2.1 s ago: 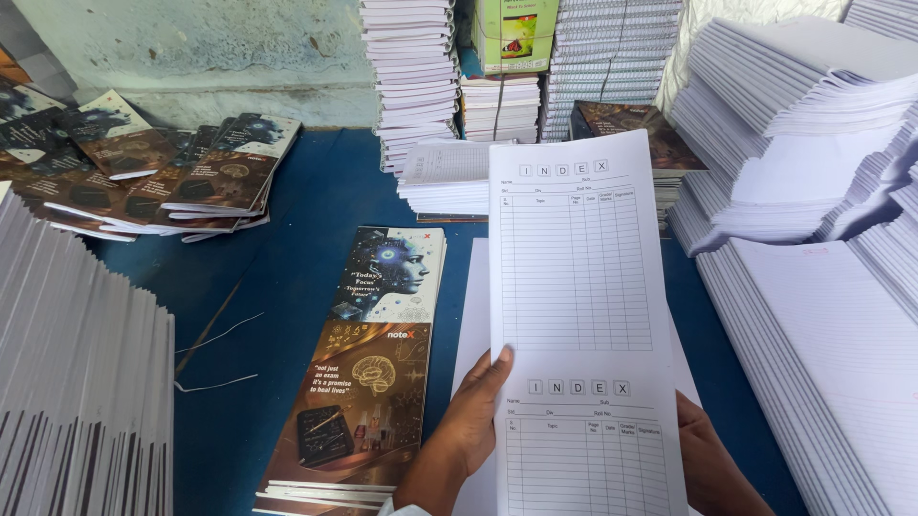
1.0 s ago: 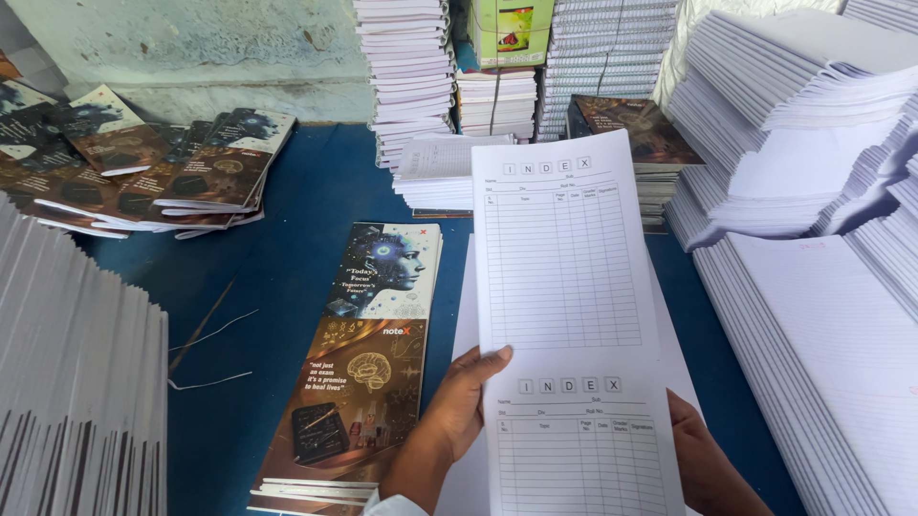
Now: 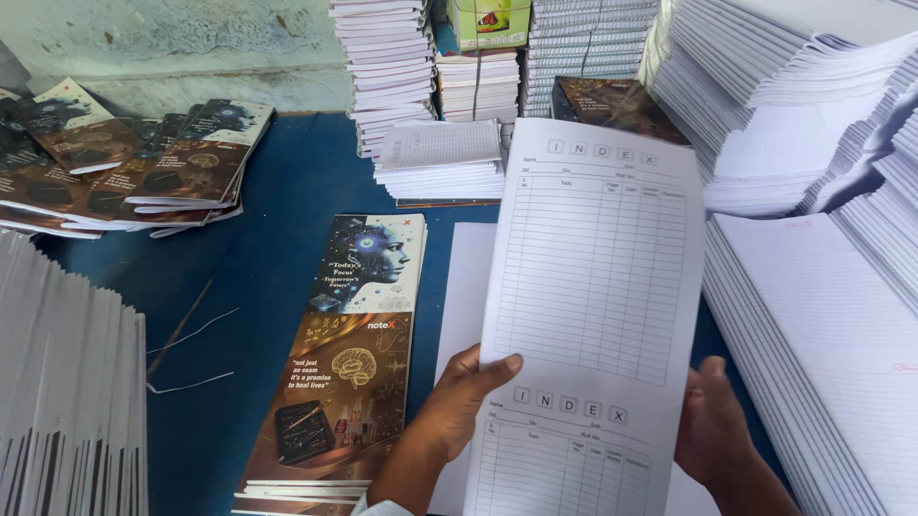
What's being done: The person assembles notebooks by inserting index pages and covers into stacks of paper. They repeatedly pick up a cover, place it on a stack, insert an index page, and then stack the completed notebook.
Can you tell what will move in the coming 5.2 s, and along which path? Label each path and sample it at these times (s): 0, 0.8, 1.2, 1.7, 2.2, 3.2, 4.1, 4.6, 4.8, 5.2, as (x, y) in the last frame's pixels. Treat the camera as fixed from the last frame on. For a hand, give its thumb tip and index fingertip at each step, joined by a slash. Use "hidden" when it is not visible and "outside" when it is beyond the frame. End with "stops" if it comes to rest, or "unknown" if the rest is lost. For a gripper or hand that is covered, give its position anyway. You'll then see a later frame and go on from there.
paper bundle with printed index page: (579, 365) (589, 363) (586, 365) (586, 368) (590, 368) (567, 371) (570, 401) (564, 400) (569, 399) (572, 397)
left hand: (522, 359)/(529, 354) (534, 382)/(515, 363) (533, 377)/(513, 360) (523, 347)/(527, 334) (527, 354)/(530, 337) (499, 340)/(508, 332) (505, 436)/(493, 397) (503, 430)/(494, 397) (502, 432)/(495, 403) (423, 386)/(402, 369)
right hand: (713, 354)/(631, 362) (636, 380)/(641, 353) (631, 373)/(637, 351) (632, 371)/(642, 356) (648, 370)/(650, 362) (609, 366)/(615, 349) (602, 394)/(612, 398) (592, 411)/(604, 406) (599, 409)/(611, 405) (602, 407)/(611, 402)

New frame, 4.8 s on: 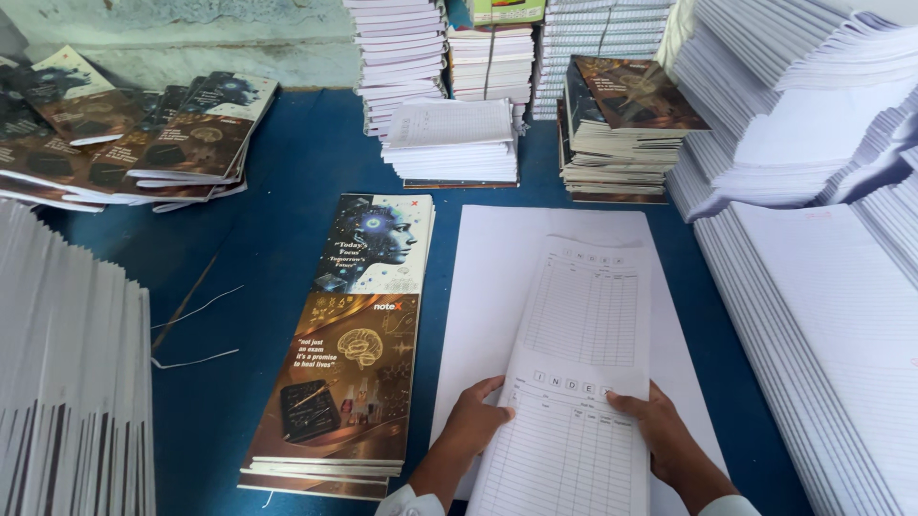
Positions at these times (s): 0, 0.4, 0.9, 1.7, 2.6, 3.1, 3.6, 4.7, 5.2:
paper bundle with printed index page: (577, 381) (579, 380) (585, 379) (589, 377) (611, 360) (654, 413) (665, 338) (660, 362) hidden
printed noteX notebook cover: (356, 315) (356, 315) (359, 317) (349, 312) (515, 332) (590, 374) (565, 369) (567, 354) (571, 353)
left hand: (509, 412)/(501, 385) (429, 366)/(408, 349) (429, 391)/(378, 353) (389, 334)/(389, 333) (528, 388)/(524, 389) (613, 464)/(601, 451) (496, 372)/(473, 363) (477, 344)/(496, 338) (482, 348)/(501, 339)
right hand: (607, 391)/(618, 389) (610, 390)/(618, 385) (615, 390)/(622, 381) (624, 391)/(629, 376) (653, 375)/(666, 361) (651, 383)/(648, 369) (637, 383)/(632, 369) (633, 391)/(621, 353) (632, 383)/(615, 362)

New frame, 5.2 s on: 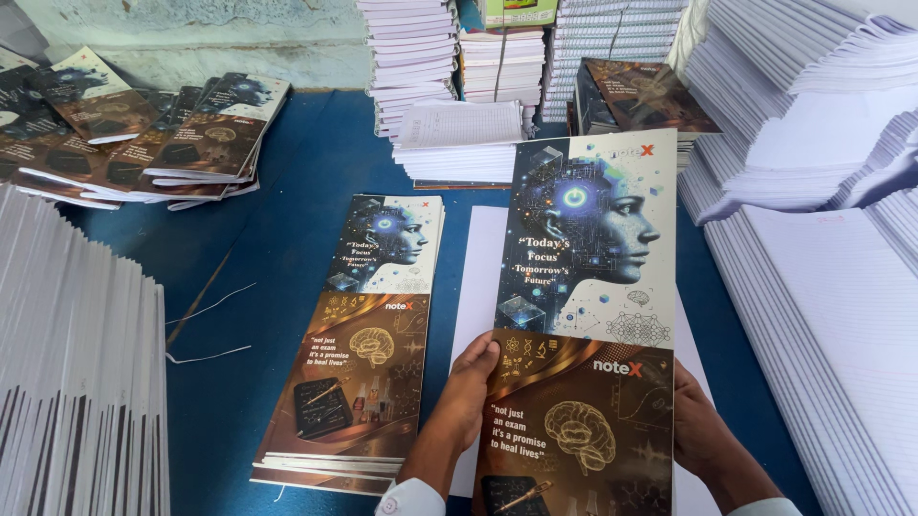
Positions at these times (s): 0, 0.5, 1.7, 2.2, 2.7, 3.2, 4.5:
printed noteX notebook cover: (582, 348) (587, 346) (584, 346) (582, 351) (566, 375) (566, 381) (590, 336)
left hand: (493, 343)/(511, 334) (497, 343)/(517, 336) (518, 350)/(527, 351) (523, 359)/(529, 352) (512, 374)/(518, 371) (511, 377)/(514, 379) (522, 368)/(504, 310)
right hand: (641, 380)/(624, 359) (643, 377)/(627, 366) (640, 379)/(631, 365) (642, 357)/(627, 349) (630, 358)/(627, 356) (605, 383)/(601, 377) (651, 306)/(644, 296)

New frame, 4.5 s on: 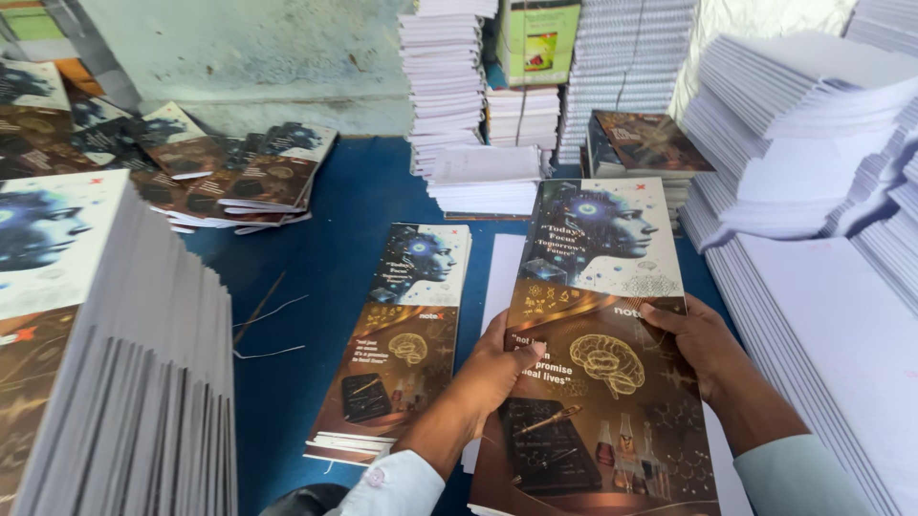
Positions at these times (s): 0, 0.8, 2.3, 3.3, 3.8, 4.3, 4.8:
printed noteX notebook cover: (595, 322) (319, 287) outside outside outside stops
left hand: (543, 347)/(527, 308) (213, 321)/(219, 274) outside outside (210, 307)/(178, 212) (440, 325)/(434, 266) (491, 389)/(480, 361)
right hand: (646, 307)/(641, 300) (386, 242)/(384, 232) outside/(22, 363) (57, 354)/(146, 297) (333, 322)/(380, 284) (479, 362)/(513, 330) (556, 422)/(588, 397)

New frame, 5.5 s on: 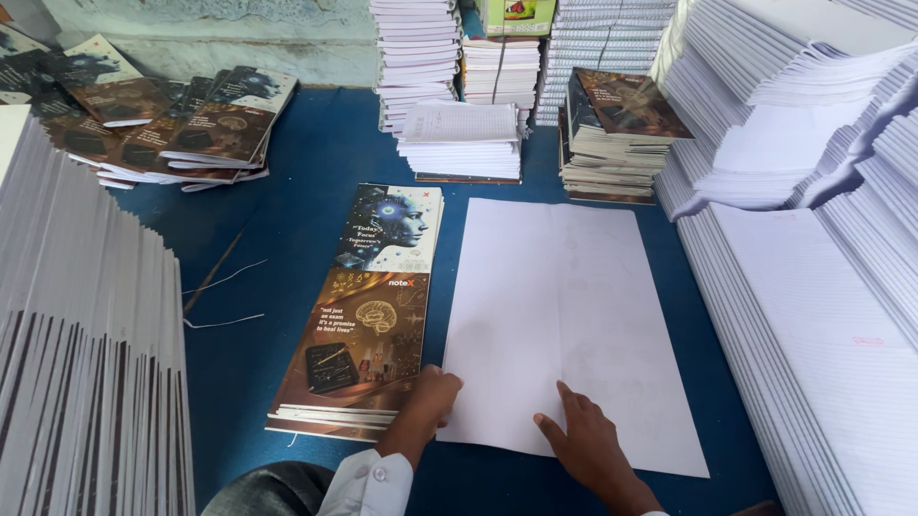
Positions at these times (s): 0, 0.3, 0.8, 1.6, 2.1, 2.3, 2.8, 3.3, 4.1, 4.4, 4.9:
left hand: (458, 380)/(449, 376) (467, 382)/(459, 388) (451, 388)/(443, 383) (490, 365)/(488, 380) (494, 374)/(491, 384) (488, 377)/(492, 386) (476, 383)/(487, 385) (475, 384)/(484, 387) (488, 342)/(460, 338) (467, 351)/(457, 339) (470, 357)/(463, 343)
right hand: (539, 416)/(567, 388) (535, 419)/(560, 392) (521, 441)/(537, 405) (511, 420)/(517, 410) (519, 406)/(513, 413) (522, 404)/(516, 413) (527, 403)/(516, 411) (527, 399)/(520, 412) (498, 430)/(501, 428) (512, 429)/(510, 421) (624, 361)/(623, 352)

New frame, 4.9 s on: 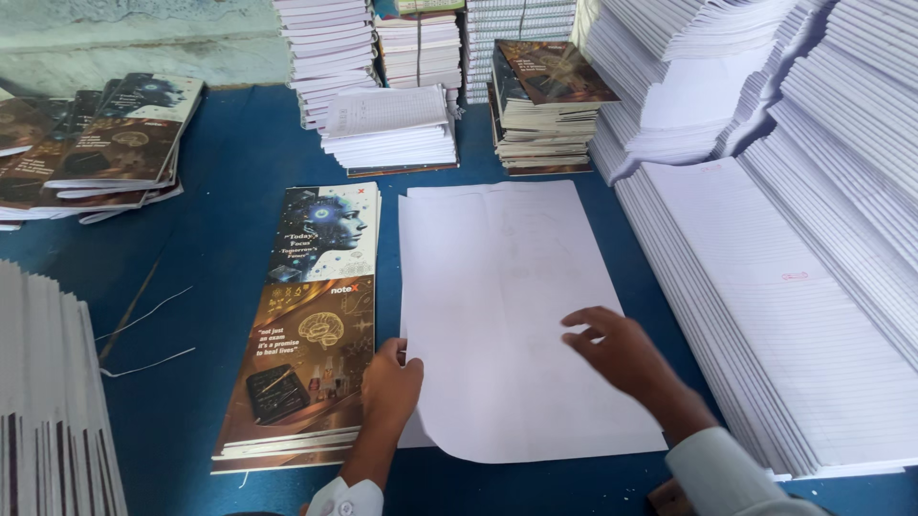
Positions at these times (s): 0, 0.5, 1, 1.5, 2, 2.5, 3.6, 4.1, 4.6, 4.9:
large white creased sheet: (509, 308) (511, 312) (510, 310) (509, 314) (512, 312) (510, 310) (466, 332) (457, 340) (450, 332) (449, 331)
folded bundle of ruled pages: (760, 284) (760, 284) (766, 283) (757, 289) (745, 298) (745, 306) (596, 294) (532, 315) (519, 313) (517, 314)
left hand: (416, 360)/(408, 346) (413, 367)/(400, 341) (412, 365)/(402, 339) (408, 362)/(390, 341) (410, 359)/(399, 348) (406, 359)/(392, 347) (370, 332)/(365, 315) (378, 353)/(369, 335) (383, 347)/(370, 329) (381, 342)/(367, 322)
right hand: (570, 340)/(570, 330) (691, 313)/(713, 293) (744, 324)/(749, 303) (721, 324)/(737, 306) (764, 333)/(845, 346) (777, 340)/(832, 344) (637, 285)/(637, 276) (565, 316)/(572, 308) (554, 322)/(563, 320) (552, 323)/(559, 320)

